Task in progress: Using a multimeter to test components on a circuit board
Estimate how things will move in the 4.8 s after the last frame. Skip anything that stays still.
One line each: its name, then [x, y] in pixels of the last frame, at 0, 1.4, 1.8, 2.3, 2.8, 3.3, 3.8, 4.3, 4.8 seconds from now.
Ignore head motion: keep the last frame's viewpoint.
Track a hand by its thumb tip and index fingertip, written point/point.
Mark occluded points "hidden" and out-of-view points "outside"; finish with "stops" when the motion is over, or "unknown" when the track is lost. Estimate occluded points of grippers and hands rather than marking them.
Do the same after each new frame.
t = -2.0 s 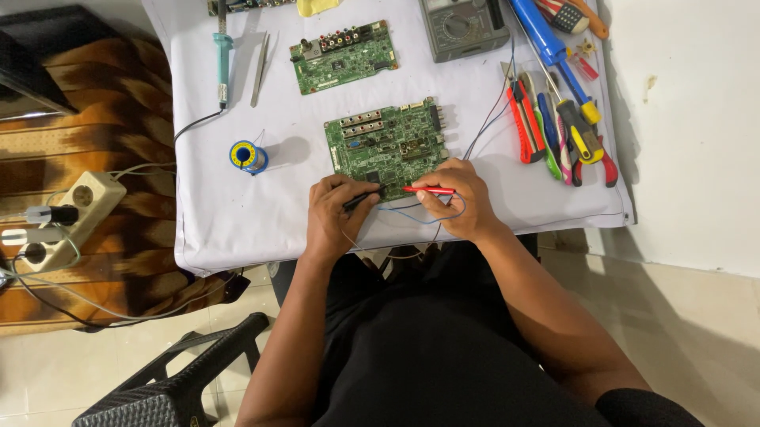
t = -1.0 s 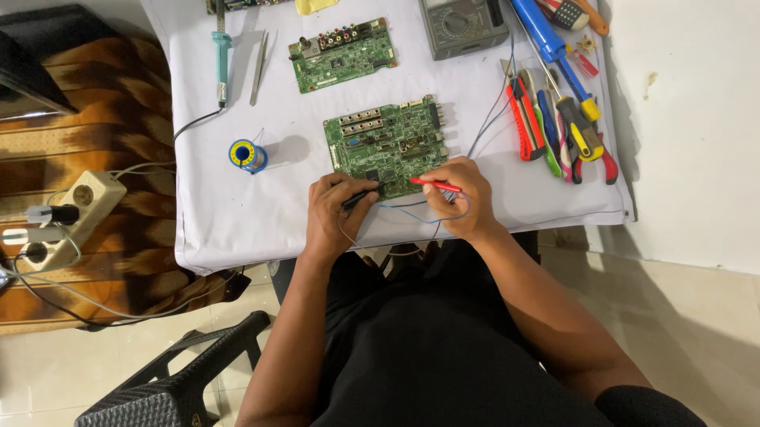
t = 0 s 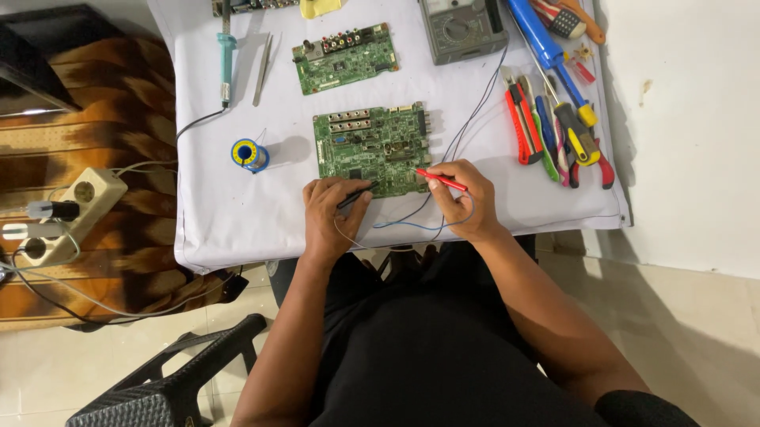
black multimeter probe: [354, 196] [377, 182] stops
left hand: [369, 194]/[367, 185] [392, 179]/[389, 170] stops

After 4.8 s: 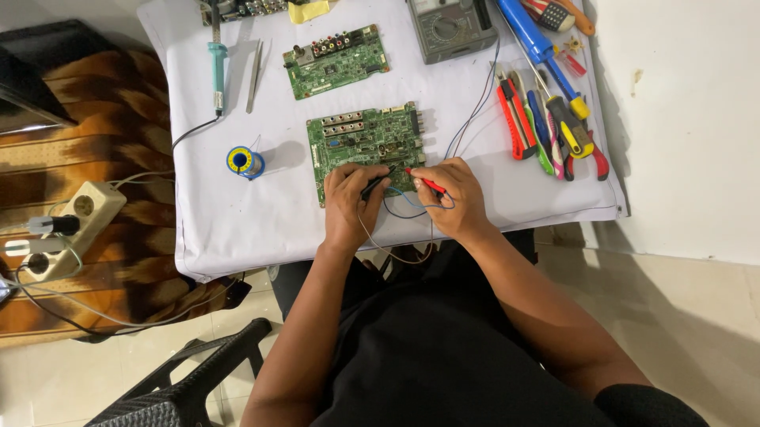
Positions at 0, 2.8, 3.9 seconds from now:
red multimeter probe: [427, 181] [444, 167] [435, 187]
black multimeter probe: [372, 185] [369, 203] [335, 189]
left hand: [388, 181]/[386, 172] [383, 204]/[380, 192] [358, 178]/[356, 179]
right hand: [418, 179]/[414, 174] [427, 172]/[425, 160] [419, 186]/[419, 182]

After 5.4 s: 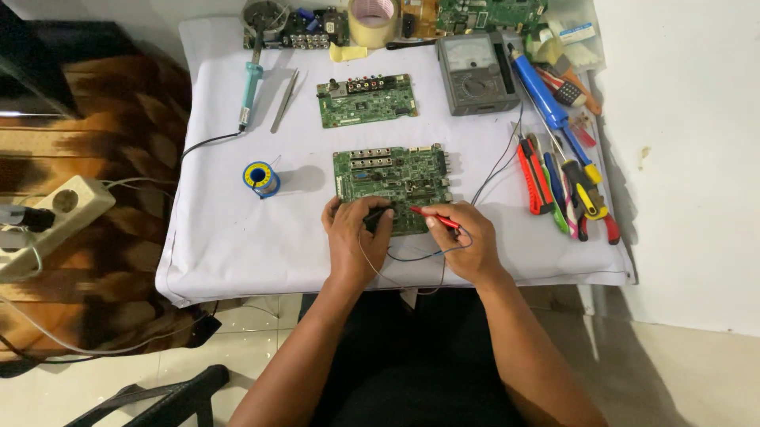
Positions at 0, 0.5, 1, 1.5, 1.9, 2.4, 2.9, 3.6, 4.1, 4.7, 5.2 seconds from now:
large green circuit board: [391, 190] [391, 190] [391, 190] [391, 190] [391, 190] [391, 190] [407, 193] stops
left hand: [390, 213]/[387, 205] [390, 211]/[385, 204] [392, 208]/[386, 205] [390, 210]/[385, 205] [390, 209]/[386, 204] [381, 203]/[377, 199] [398, 209]/[394, 201] [402, 211]/[400, 199] stops

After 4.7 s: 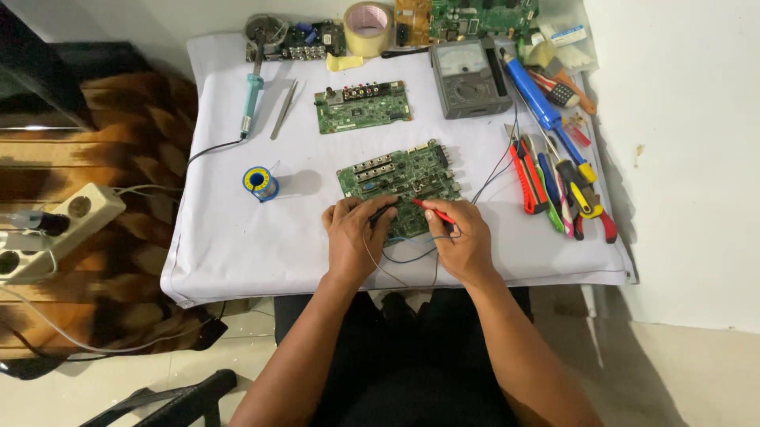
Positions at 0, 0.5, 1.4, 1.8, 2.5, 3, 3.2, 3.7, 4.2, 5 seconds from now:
red multimeter probe: [435, 211] [434, 211] [435, 213] [441, 210] [433, 204] [432, 208] [434, 208] [444, 217] [444, 227] [426, 223]
black multimeter probe: [380, 211] [380, 212] [380, 214] [377, 211] [374, 208] [373, 211] [373, 213] [344, 214] [351, 219] [355, 220]
left hand: [395, 212]/[393, 200] [396, 212]/[394, 200] [394, 213]/[395, 200] [393, 213]/[393, 200] [388, 207]/[387, 194] [387, 210]/[387, 197] [387, 212]/[386, 199] [361, 205]/[356, 201] [372, 217]/[365, 214] [376, 219]/[369, 216]
right hand: [427, 212]/[425, 204] [427, 211]/[425, 203] [429, 212]/[427, 204] [433, 210]/[430, 201] [425, 208]/[421, 195] [426, 210]/[423, 197] [427, 211]/[425, 198] [430, 218]/[437, 211] [426, 223]/[436, 222] [413, 222]/[411, 216]

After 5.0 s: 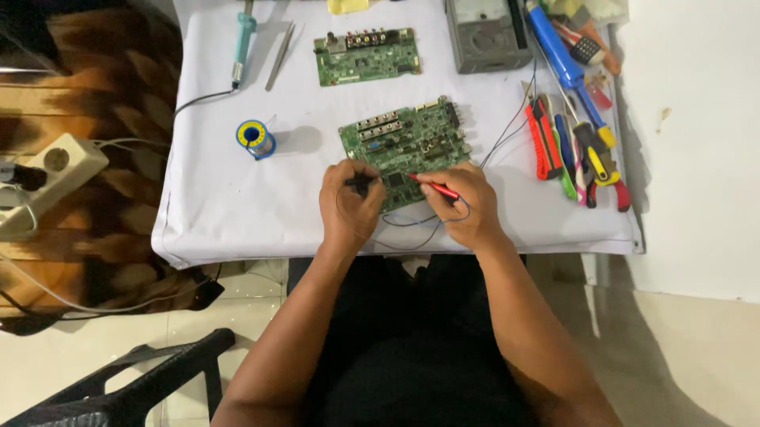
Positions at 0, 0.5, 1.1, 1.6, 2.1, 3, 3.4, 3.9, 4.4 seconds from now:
red multimeter probe: [435, 186] [437, 190] [434, 194] [429, 197] [437, 192] [446, 200] [457, 193] [483, 177] [474, 177]
right hand: [421, 185]/[419, 179] [425, 189]/[423, 185] [422, 195]/[422, 190] [420, 198]/[418, 191] [425, 192]/[424, 188] [433, 202]/[432, 196] [442, 193]/[438, 189] [473, 171]/[470, 166] [467, 168]/[468, 165]

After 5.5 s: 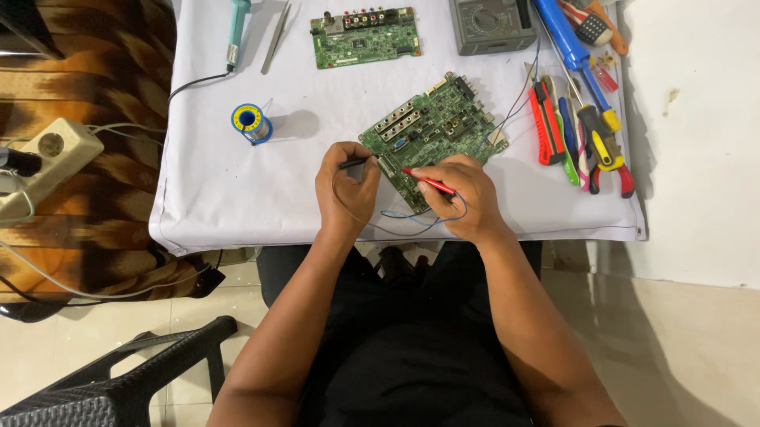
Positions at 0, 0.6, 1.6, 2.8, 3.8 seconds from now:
red multimeter probe: [430, 181] [424, 176] [428, 176] [426, 179] [454, 179]
black multimeter probe: [355, 161] [357, 162] [356, 162] [360, 163] [369, 170]
left hand: [370, 159]/[367, 158] [373, 160]/[370, 158] [372, 159]/[370, 157] [375, 161]/[369, 157] [392, 172]/[384, 166]
right hand: [422, 181]/[417, 172] [418, 178]/[411, 168] [421, 177]/[415, 171] [419, 177]/[414, 174] [432, 176]/[438, 167]

